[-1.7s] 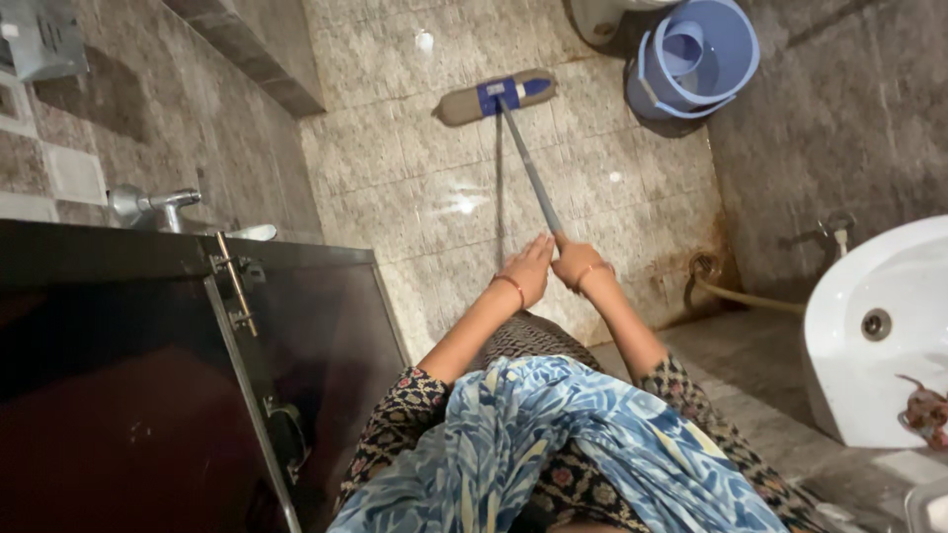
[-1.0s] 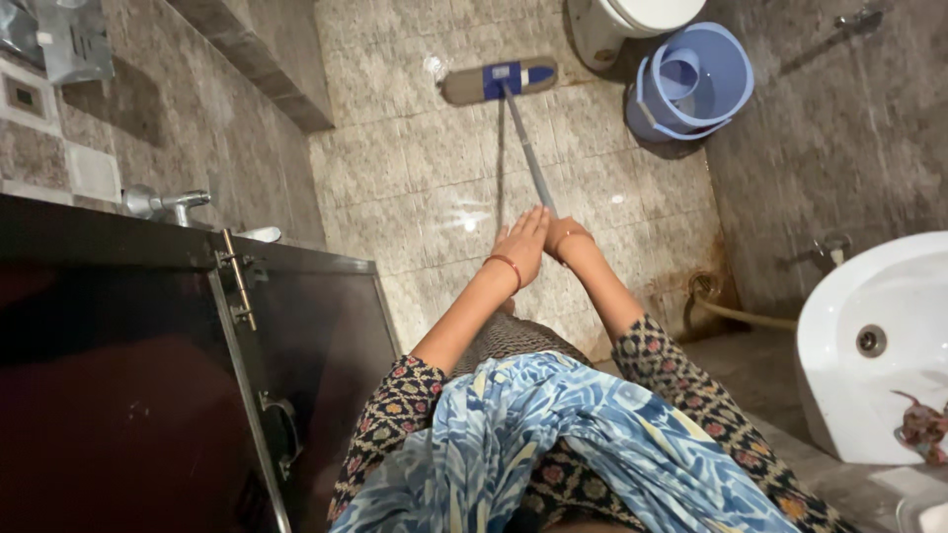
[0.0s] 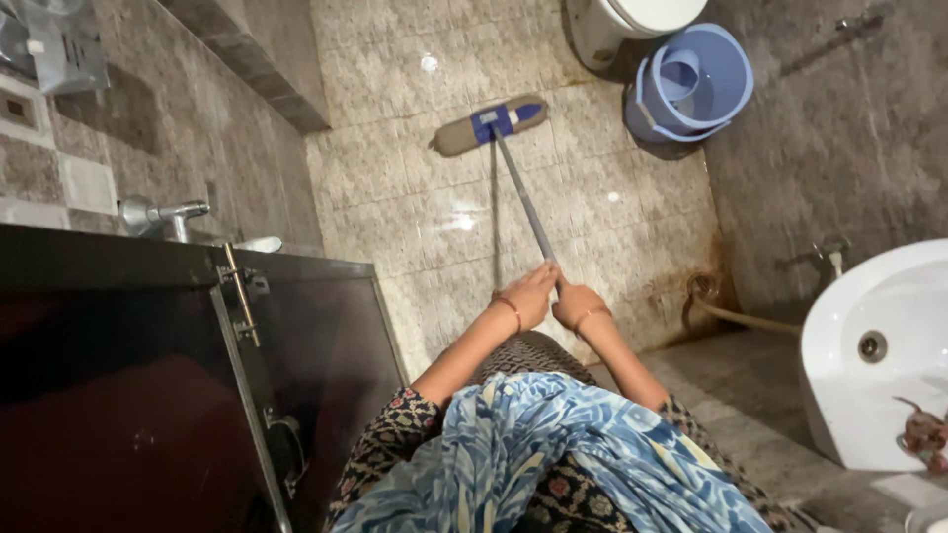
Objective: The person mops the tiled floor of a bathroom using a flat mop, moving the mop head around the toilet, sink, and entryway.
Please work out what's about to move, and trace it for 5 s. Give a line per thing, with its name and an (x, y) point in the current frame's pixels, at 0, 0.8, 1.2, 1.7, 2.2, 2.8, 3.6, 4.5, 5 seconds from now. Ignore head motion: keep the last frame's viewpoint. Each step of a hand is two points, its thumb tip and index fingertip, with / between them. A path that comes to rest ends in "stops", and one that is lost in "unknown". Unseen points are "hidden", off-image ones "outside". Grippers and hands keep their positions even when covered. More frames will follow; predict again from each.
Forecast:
flat mop with blue and brown head and grey handle: (490, 124) (492, 77) (492, 208) (492, 165) (477, 36) (484, 118) (486, 103) (480, 138) (476, 195)
left hand: (542, 296)/(553, 267) (525, 274)/(527, 237) (543, 324)/(563, 295) (541, 306)/(540, 267) (501, 253)/(491, 211) (525, 285)/(526, 249) (534, 296)/(531, 263) (533, 291)/(537, 259) (554, 322)/(560, 286)
right hand: (557, 306)/(559, 270) (539, 221)/(544, 208) (569, 349)/(562, 321) (565, 282)/(564, 273) (539, 168)/(536, 154) (546, 242)/(555, 233) (555, 257)/(555, 244) (567, 268)/(566, 256) (575, 341)/(573, 321)

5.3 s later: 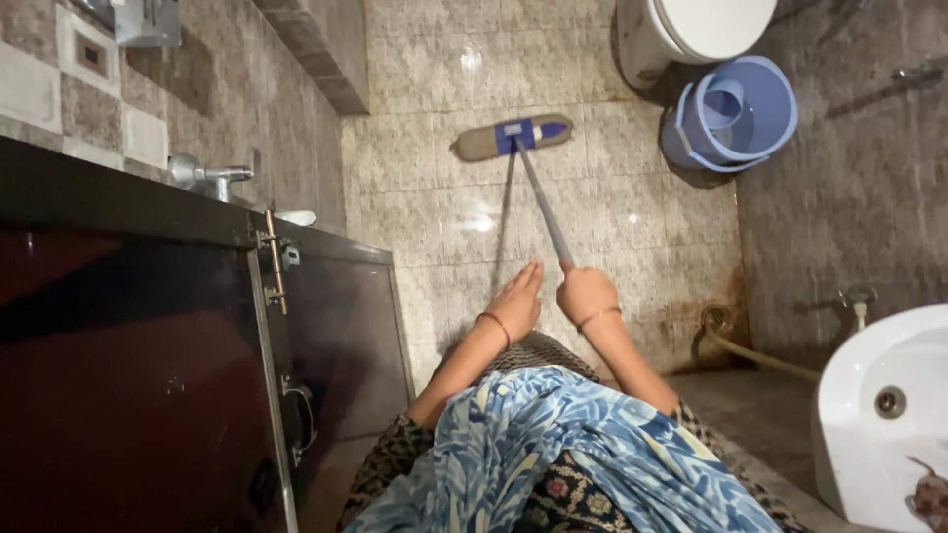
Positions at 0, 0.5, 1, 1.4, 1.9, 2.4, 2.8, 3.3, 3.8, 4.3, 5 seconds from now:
flat mop with blue and brown head and grey handle: (514, 136) (508, 33) (517, 141) (525, 187) (532, 57) (531, 50) (534, 152) (535, 146) (548, 49) (552, 93) (547, 174)
left hand: (538, 299)/(539, 262) (499, 292)/(489, 257) (546, 309)/(552, 278) (567, 352)/(580, 320) (536, 291)/(539, 253) (529, 285)/(525, 247) (559, 318)/(571, 286) (567, 334)/(576, 299) (542, 262)/(544, 219) (563, 284)/(567, 247) (579, 345)/(587, 307)
right hand: (569, 280)/(564, 262) (566, 154)/(558, 140) (582, 297)/(579, 280) (589, 356)/(590, 331) (567, 218)/(568, 209) (588, 203)/(584, 183) (592, 321)/(586, 287) (589, 336)/(589, 301) (568, 187)/(570, 176) (605, 259)/(599, 231) (601, 359)/(598, 323)

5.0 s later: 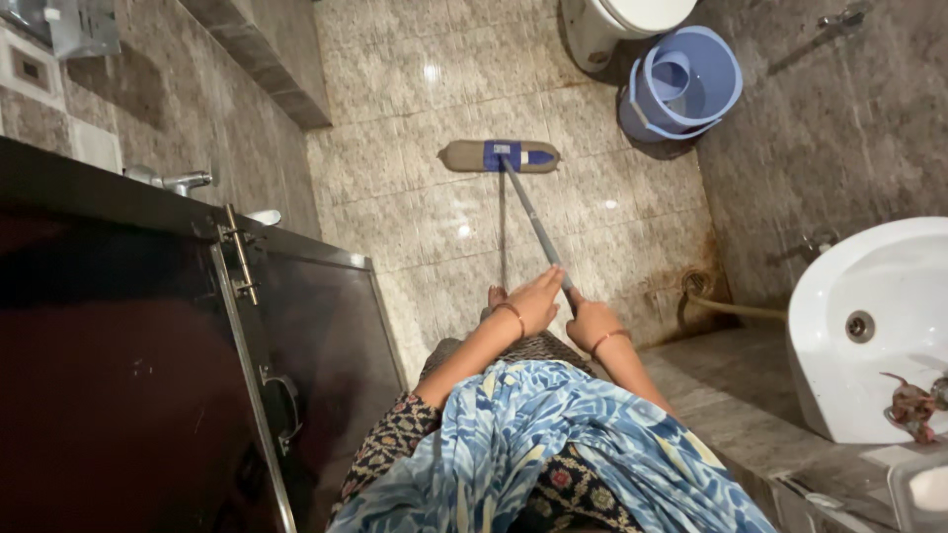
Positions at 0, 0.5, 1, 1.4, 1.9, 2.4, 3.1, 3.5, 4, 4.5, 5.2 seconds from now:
flat mop with blue and brown head and grey handle: (501, 155) (496, 50) (503, 49) (507, 151) (499, 133) (497, 11) (508, 99) (503, 172) (502, 79) (504, 6) (489, 166)
left hand: (553, 311)/(556, 275) (513, 244)/(509, 202) (516, 250)/(513, 210) (554, 296)/(568, 258) (547, 299)/(554, 264) (499, 247)/(493, 211) (535, 271)/(538, 236) (566, 321)/(583, 295) (539, 271)/(545, 236) (510, 246)/(507, 208) (563, 307)/(581, 283)
right hand: (575, 322)/(570, 290) (548, 184)/(546, 167) (564, 203)/(558, 182) (584, 303)/(577, 269) (576, 306)/(572, 276) (550, 142)/(545, 125) (574, 256)/(569, 234) (593, 347)/(583, 311) (565, 229)/(564, 209) (557, 154)/(552, 132) (588, 329)/(588, 291)

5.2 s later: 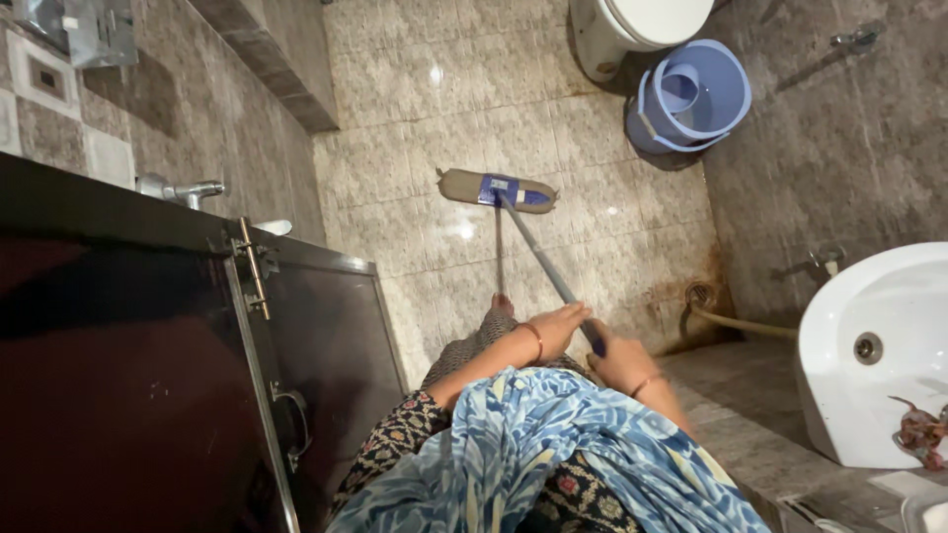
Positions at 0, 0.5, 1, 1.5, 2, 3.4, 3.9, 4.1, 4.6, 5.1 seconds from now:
flat mop with blue and brown head and grey handle: (498, 191) (493, 97) (478, 33) (488, 152) (476, 163) (478, 196) (461, 95) (445, 23) (445, 12) (480, 157)
left hand: (567, 333)/(586, 309) (538, 296)/(543, 264) (497, 272)/(490, 240) (535, 311)/(542, 278) (544, 330)/(552, 300) (558, 335)/(576, 309) (533, 299)/(535, 267) (512, 265)/(508, 231) (498, 263)/(492, 232) (558, 311)/(578, 283)
right hand: (591, 358)/(593, 320) (555, 265)/(560, 244) (541, 160)/(539, 144) (566, 316)/(566, 287) (563, 336)/(561, 309) (590, 362)/(581, 328) (545, 263)/(543, 240) (512, 152)/(515, 152) (539, 139)/(531, 123) (587, 332)/(586, 308)

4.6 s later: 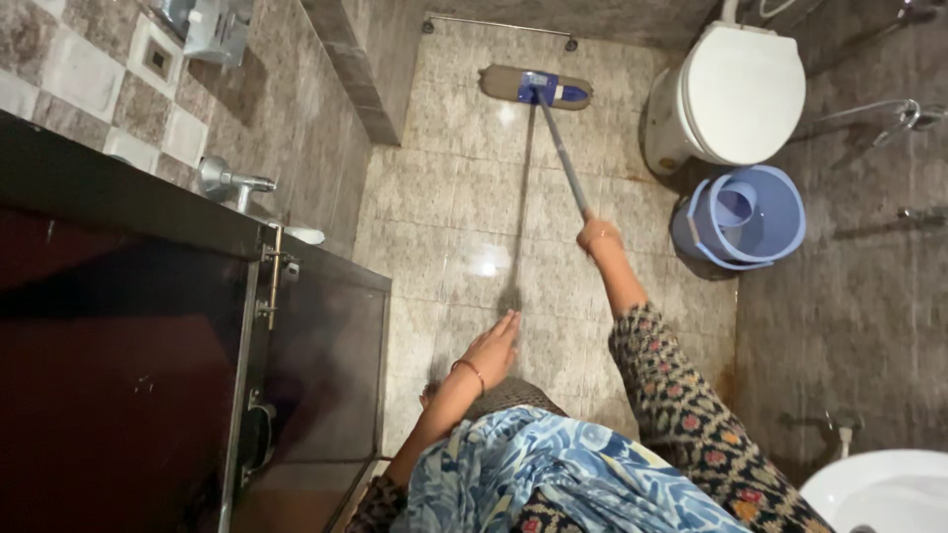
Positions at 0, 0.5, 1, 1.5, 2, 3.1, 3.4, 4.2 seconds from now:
flat mop with blue and brown head and grey handle: (536, 87) (526, 234) (539, 195) (557, 94) (559, 164) (604, 96) (599, 93) (579, 261)
left hand: (510, 349)/(514, 314) (555, 412)/(584, 390) (539, 411)/(557, 384) (498, 356)/(500, 322) (531, 372)/(545, 345) (507, 359)/(513, 326) (495, 355)/(498, 323) (565, 437)/(596, 414)
right hand: (589, 231)/(586, 212) (578, 444)/(584, 416) (568, 386)/(582, 361) (582, 197)/(583, 189) (586, 336)/(595, 310) (619, 221)/(625, 207) (617, 212)/(618, 201) (583, 454)/(595, 426)

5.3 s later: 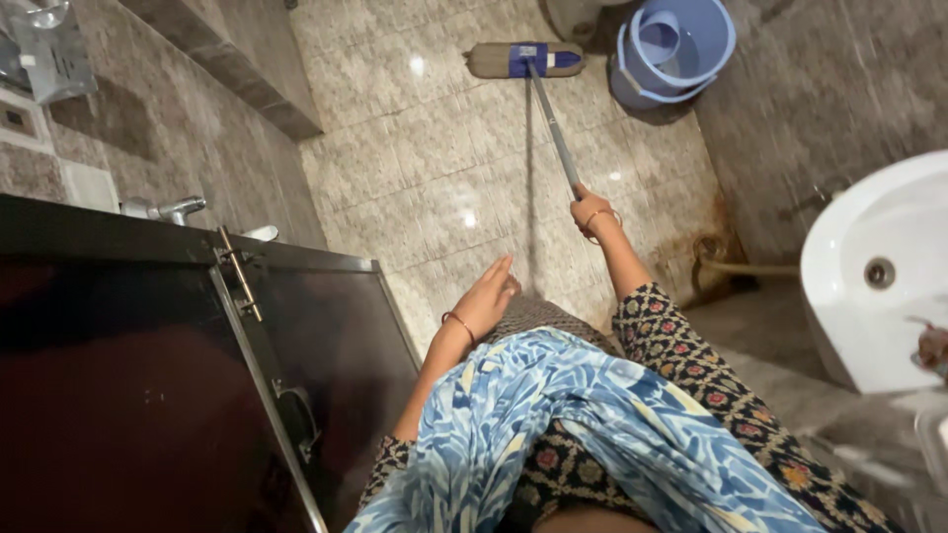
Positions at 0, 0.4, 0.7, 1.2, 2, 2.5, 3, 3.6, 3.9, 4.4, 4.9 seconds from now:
flat mop with blue and brown head and grey handle: (526, 59) (531, 146) (532, 189) (548, 73) (549, 137) (491, 306) (456, 239) (417, 137) (423, 179) (428, 313) (370, 200)
left hand: (508, 292)/(507, 256) (524, 333)/(530, 297) (559, 352)/(580, 324) (559, 290)/(568, 258) (555, 354)/(563, 323) (578, 450)/(591, 419) (565, 412)/(574, 383) (512, 350)/(504, 315) (509, 369)/(499, 333) (561, 419)/(577, 385) (510, 353)/(500, 319)
right hand: (577, 204)/(570, 189) (593, 300)/(594, 279) (585, 347)/(589, 322) (596, 226)/(597, 207) (615, 298)/(612, 265) (651, 523)/(644, 467) (603, 419)/(594, 385) (514, 262)/(504, 239) (533, 302)/(519, 272) (596, 468)/(585, 424) (503, 322)/(497, 296)

